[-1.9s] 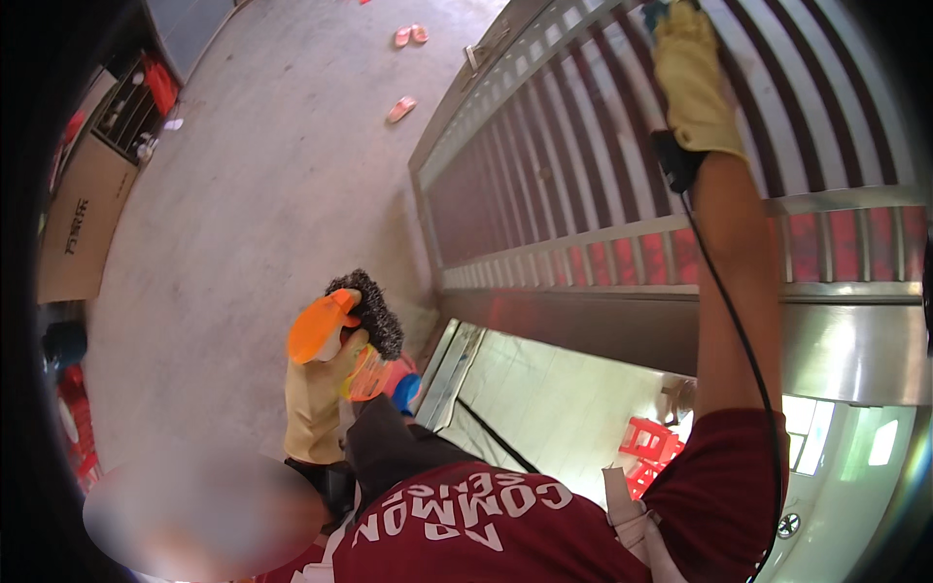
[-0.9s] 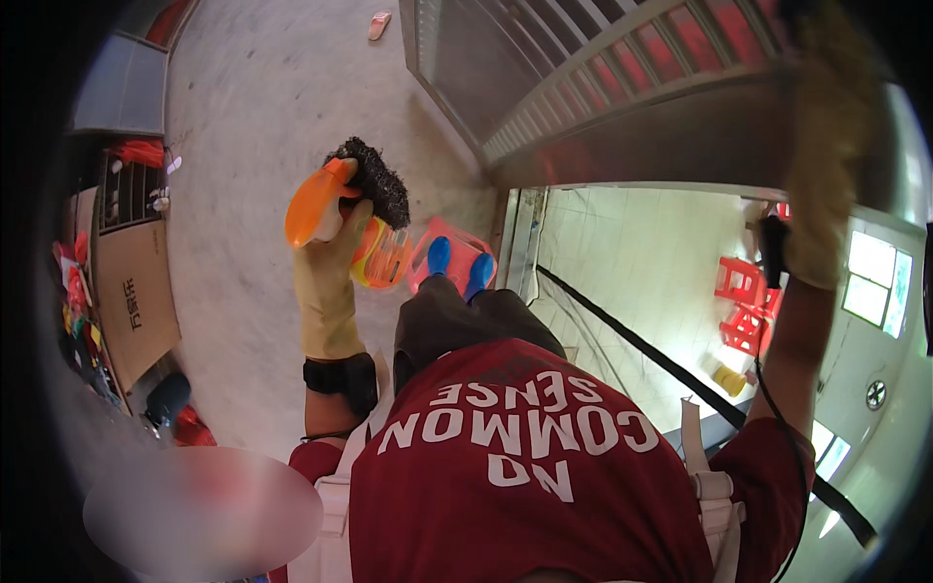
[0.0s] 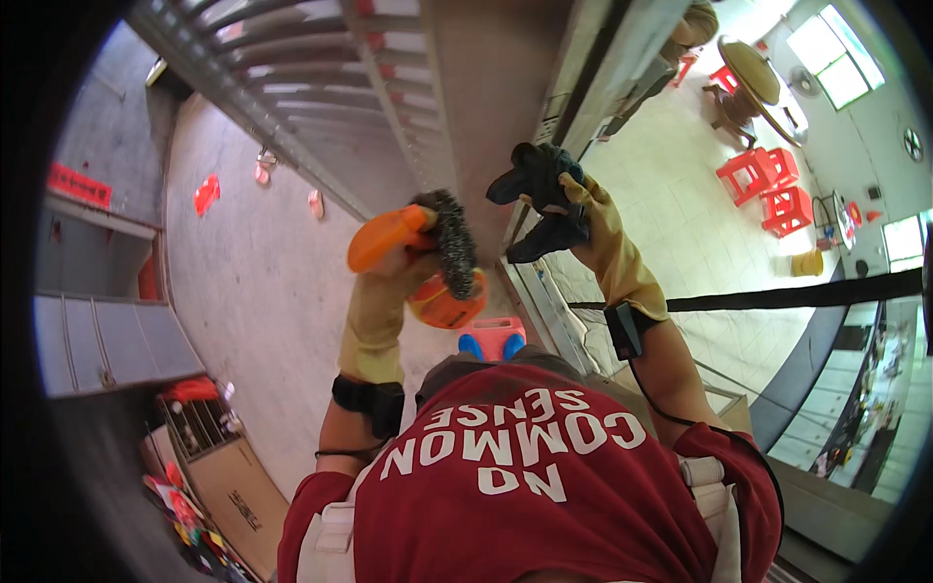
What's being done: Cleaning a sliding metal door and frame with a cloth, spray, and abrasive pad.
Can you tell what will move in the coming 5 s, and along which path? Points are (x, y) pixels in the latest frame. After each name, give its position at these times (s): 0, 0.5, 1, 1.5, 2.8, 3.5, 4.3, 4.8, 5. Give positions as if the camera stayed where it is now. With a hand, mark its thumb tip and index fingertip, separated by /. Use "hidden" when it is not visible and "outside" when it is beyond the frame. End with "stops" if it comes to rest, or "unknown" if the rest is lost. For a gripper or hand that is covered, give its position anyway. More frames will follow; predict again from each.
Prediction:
orange spray bottle: (429, 291) (554, 245) (485, 243) (408, 246) (373, 241) (374, 246) (381, 238) (368, 242) (386, 227)
steel wool scouring pad: (452, 240) (591, 218) (503, 195) (411, 193) (371, 190) (375, 195) (385, 188) (372, 184) (390, 172)
dark blue cloth: (539, 197) (616, 210) outside outside hidden hidden hidden hidden hidden
left hand: (443, 254)/(446, 217) (575, 224)/(580, 186) (494, 209)/(501, 168) (398, 193)/(387, 154) (357, 189)/(341, 167) (372, 213)/(347, 173) (373, 194)/(361, 162) (357, 184)/(346, 162) (378, 176)/(360, 149)
right hand: (569, 170)/(550, 159) (614, 182)/(600, 176) unknown

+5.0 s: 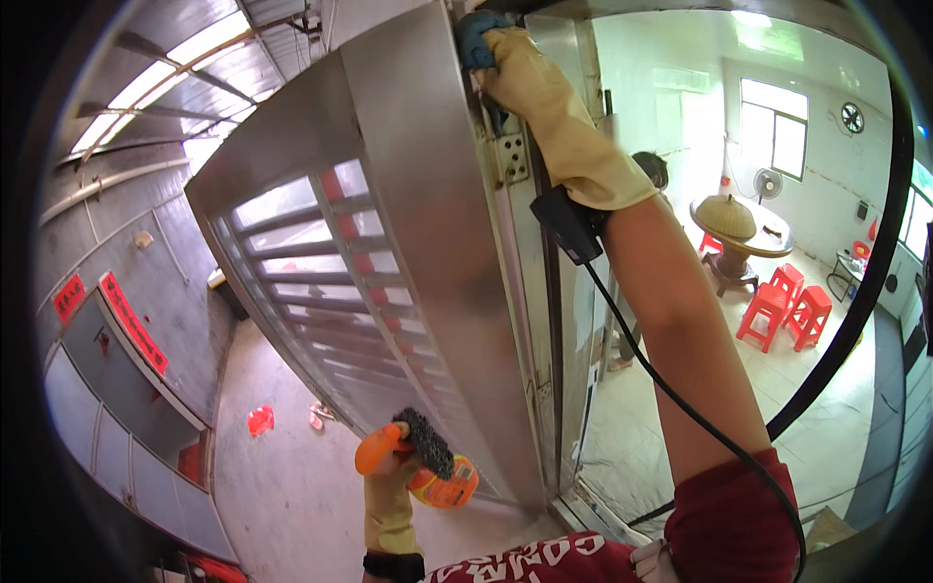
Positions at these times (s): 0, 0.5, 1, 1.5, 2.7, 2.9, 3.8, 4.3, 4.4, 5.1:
orange spray bottle: (426, 478) (453, 447) (517, 437) (516, 439) (516, 390) (499, 380) (417, 172) (463, 272) (471, 278) (553, 236)
steel wool scouring pad: (426, 442) (482, 439) (525, 389) (545, 395) (565, 361) (559, 363) hidden outside outside (650, 300)
dark blue cloth: (478, 41) (537, 380) (560, 385) hidden hidden hidden (426, 109) (483, 226) (489, 229) (517, 238)
left hand: (418, 444)/(403, 426) (475, 446)/(475, 413) (507, 379)/(505, 353) (523, 397)/(523, 362) (551, 336)/(552, 308) (562, 338)/(565, 294) (350, 33)/(388, 37) (441, 156)/(462, 146) (455, 172)/(473, 156) (586, 125)/(561, 135)
right hand: (473, 62)/(479, 38) (538, 385)/(521, 359) (543, 380)/(530, 367) (546, 378)/(543, 345) (535, 356)/(532, 339) (531, 338)/(519, 323) unknown

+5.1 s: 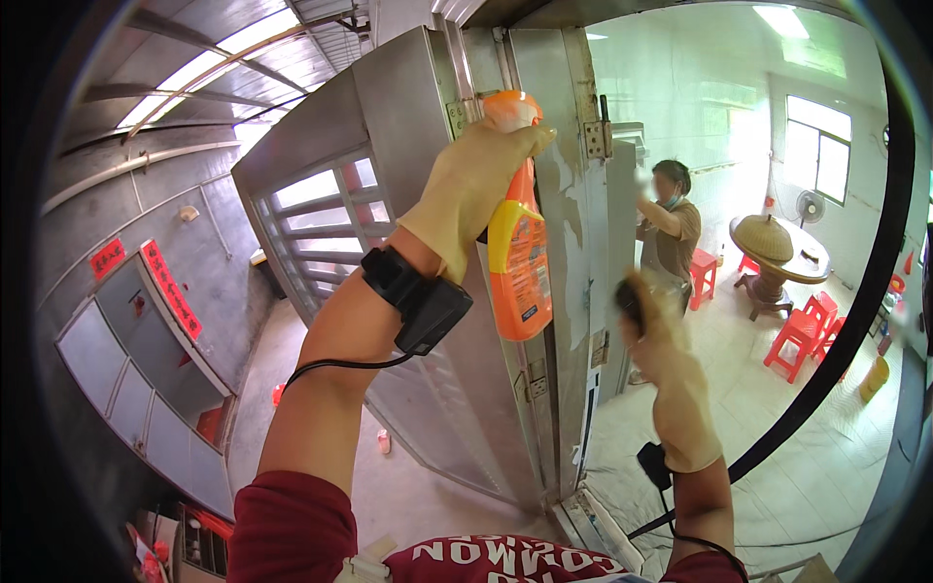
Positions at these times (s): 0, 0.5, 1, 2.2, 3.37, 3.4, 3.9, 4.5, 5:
orange spray bottle: (516, 230) (526, 223) (504, 183) (342, 450) (380, 453) (384, 452) (378, 463) (401, 464) (396, 466)
steel wool scouring pad: (630, 303) (551, 347) (556, 352) (473, 80) (500, 118) (505, 106) (493, 78) (501, 37) (502, 117)
dark blue cloth: (479, 230) (497, 237) (473, 202) (330, 459) hidden hidden hidden hidden hidden
left hand: (542, 128)/(531, 139) (520, 136)/(512, 138) (507, 106)/(509, 102) (345, 401)/(340, 394) (372, 415)/(365, 404) (375, 412)/(367, 401) (371, 426)/(365, 417) (394, 422)/(386, 410) (389, 424)/(379, 412)
right hand: (633, 314)/(632, 268) (544, 331)/(539, 305) (556, 350)/(551, 306) (485, 73)/(472, 45) (503, 108)/(496, 92) (504, 97)/(497, 80) (488, 69)/(487, 43) (498, 33)/(497, 34) (524, 114)/(527, 109)

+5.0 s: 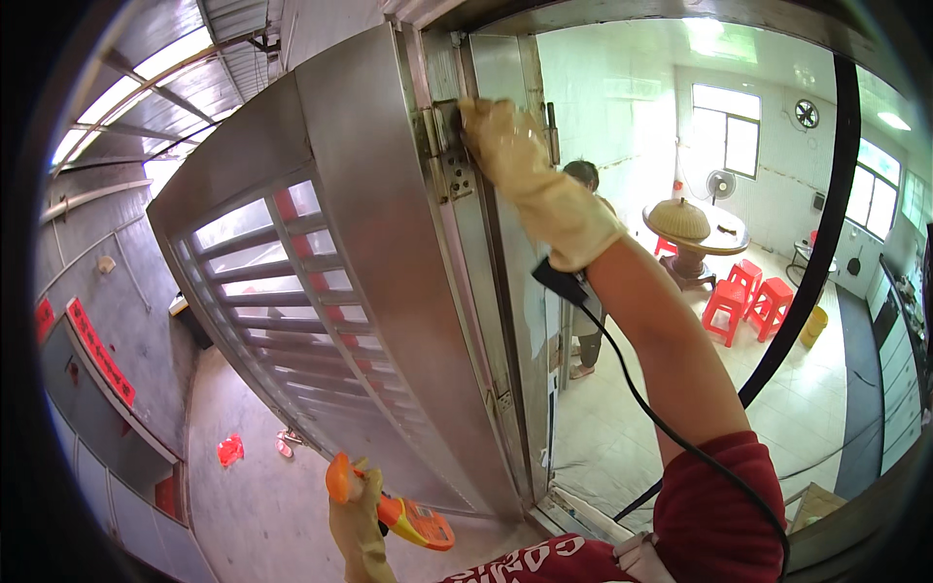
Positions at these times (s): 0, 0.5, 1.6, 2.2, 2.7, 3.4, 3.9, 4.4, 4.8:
orange spray bottle: (397, 513) (375, 520) (396, 506) (393, 500) (388, 511) (382, 515) (385, 512) (389, 505) (398, 502)
steel wool scouring pad: (456, 122) (501, 127) (484, 99) (545, 54) (552, 50) (557, 72) (551, 75) (554, 107) (537, 73)
left hand: (378, 471)/(360, 459) (352, 479)/(338, 468) (379, 469)/(354, 450) (372, 458)/(355, 444) (369, 470)/(351, 467) (357, 480)/(347, 474) (361, 479)/(348, 471) (367, 467)/(349, 451) (384, 468)/(367, 453)
right hand: (480, 119)/(482, 113) (499, 129)/(504, 95) (486, 107)/(490, 84) (548, 54)/(559, 32) (546, 39)/(554, 29) (539, 59)/(552, 49) (535, 61)/(551, 59) (547, 115)/(554, 105) (530, 74)/(546, 62)

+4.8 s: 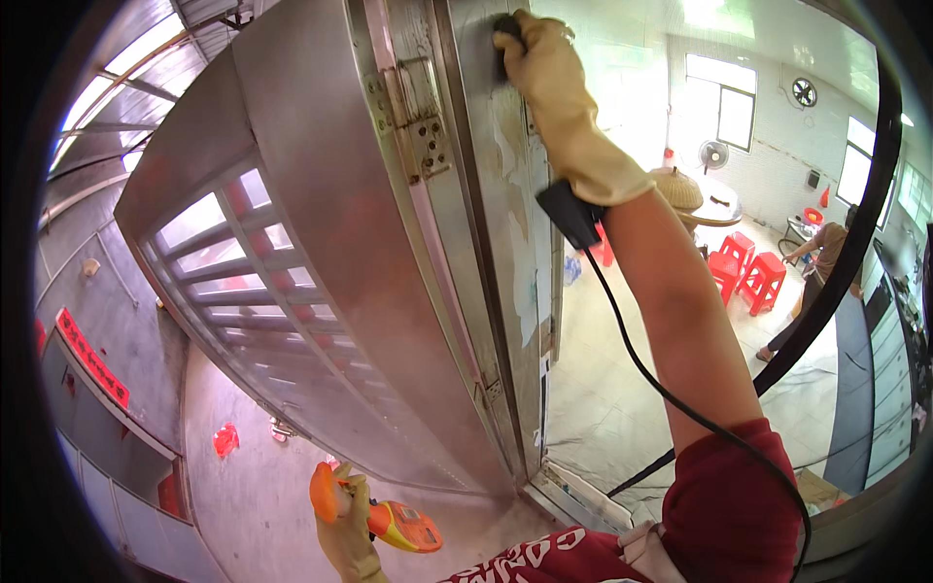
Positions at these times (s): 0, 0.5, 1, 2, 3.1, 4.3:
orange spray bottle: (383, 519) (418, 489) (492, 460) (513, 459) (367, 484) (358, 523)
steel wool scouring pad: (507, 35) (547, 195) (569, 336) (514, 394) (343, 417) (323, 460)
dark blue cloth: hidden hidden (496, 435) (512, 429) (498, 209) (409, 9)
left hand: (364, 486)/(345, 470) (409, 463)/(381, 430) (490, 437)/(485, 394) (503, 413)/(495, 386) (342, 450)/(332, 424) (333, 492)/(307, 467)
right hand: (499, 37)/(518, 23) (479, 38)/(481, 53) (571, 312)/(564, 307) (521, 425)/(527, 427) (498, 181)/(501, 158) (415, 32)/(417, 13)

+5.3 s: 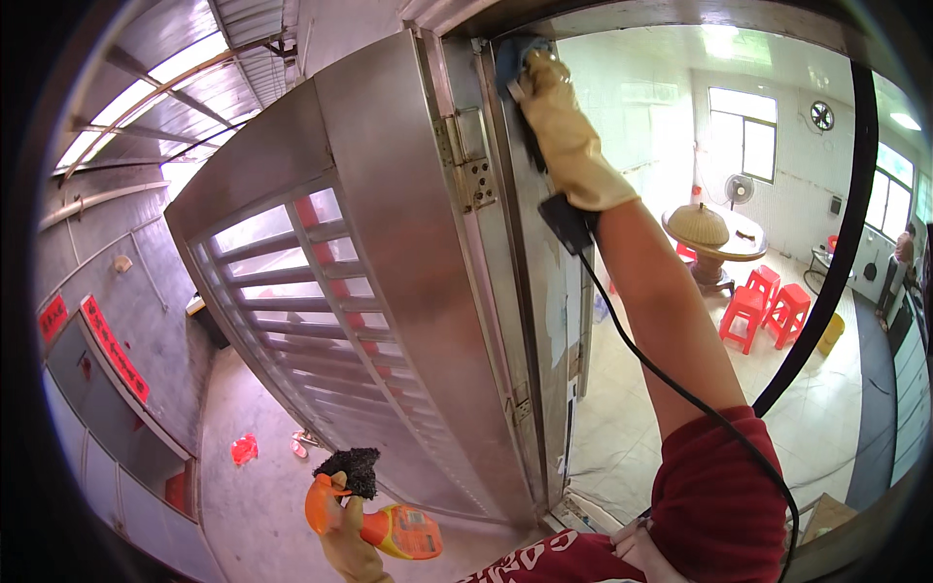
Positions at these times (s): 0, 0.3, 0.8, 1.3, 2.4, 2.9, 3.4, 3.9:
orange spray bottle: (380, 526) (378, 527) (386, 534) (384, 532) (400, 508) (404, 482) (462, 481) (522, 464)
steel wool scouring pad: (351, 471) (344, 470) (353, 479) (346, 477) (375, 451) (404, 414) (489, 426) (563, 420)
dark blue cloth: (516, 64) (543, 201) (555, 103) (548, 91) (717, 32) (543, 235) (577, 309) (599, 362)
left hand: (355, 502)/(338, 477) (341, 496)/(330, 473) (355, 504)/(336, 484) (354, 502)/(329, 480) (375, 478)/(356, 452) (388, 448)/(381, 414) (452, 435)/(462, 404) (519, 413)/(524, 370)
right hand: (527, 78)/(527, 55) (542, 200)/(533, 181) (549, 113)/(543, 102) (542, 105)/(535, 94) (661, 12)/(668, 2) (527, 225)/(525, 214) (488, 408)/(480, 398) (576, 392)/(570, 379)

